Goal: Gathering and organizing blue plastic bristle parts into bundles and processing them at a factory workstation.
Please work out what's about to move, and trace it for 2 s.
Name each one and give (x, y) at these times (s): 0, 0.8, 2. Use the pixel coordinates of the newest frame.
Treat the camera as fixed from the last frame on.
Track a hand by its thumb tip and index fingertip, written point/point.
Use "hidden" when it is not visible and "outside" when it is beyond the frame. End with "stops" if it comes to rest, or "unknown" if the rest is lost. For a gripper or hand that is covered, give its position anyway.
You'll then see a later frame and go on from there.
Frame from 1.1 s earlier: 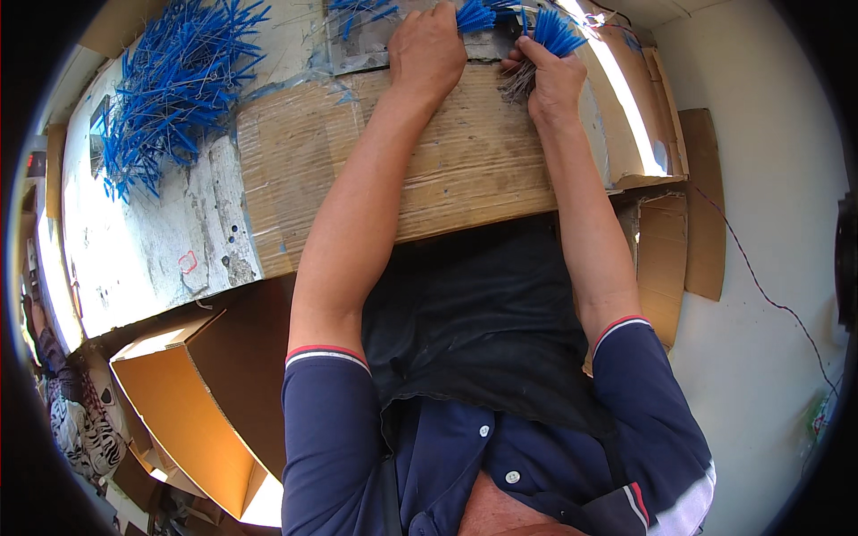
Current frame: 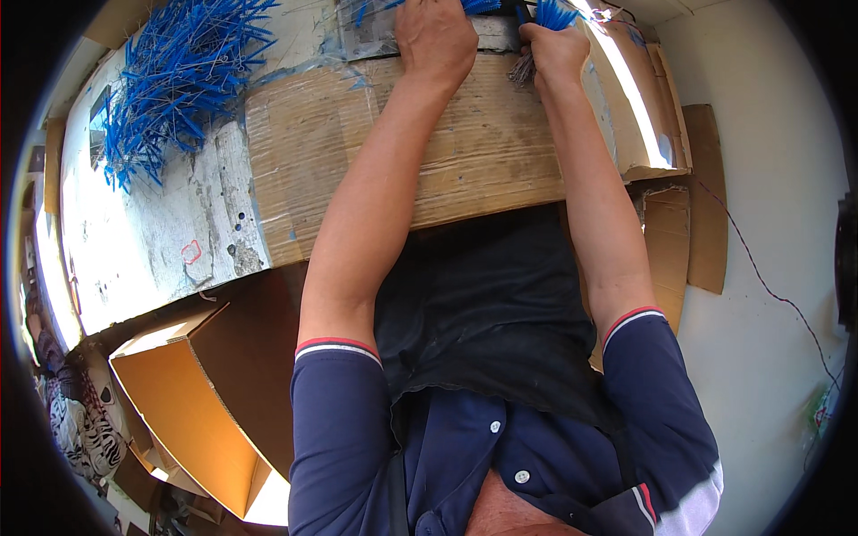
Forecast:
left hand: (454, 7)/outside (458, 17)/(458, 12) (451, 14)/(451, 6)
right hand: (523, 29)/(532, 34) (523, 10)/(520, 16) (521, 32)/(529, 36)

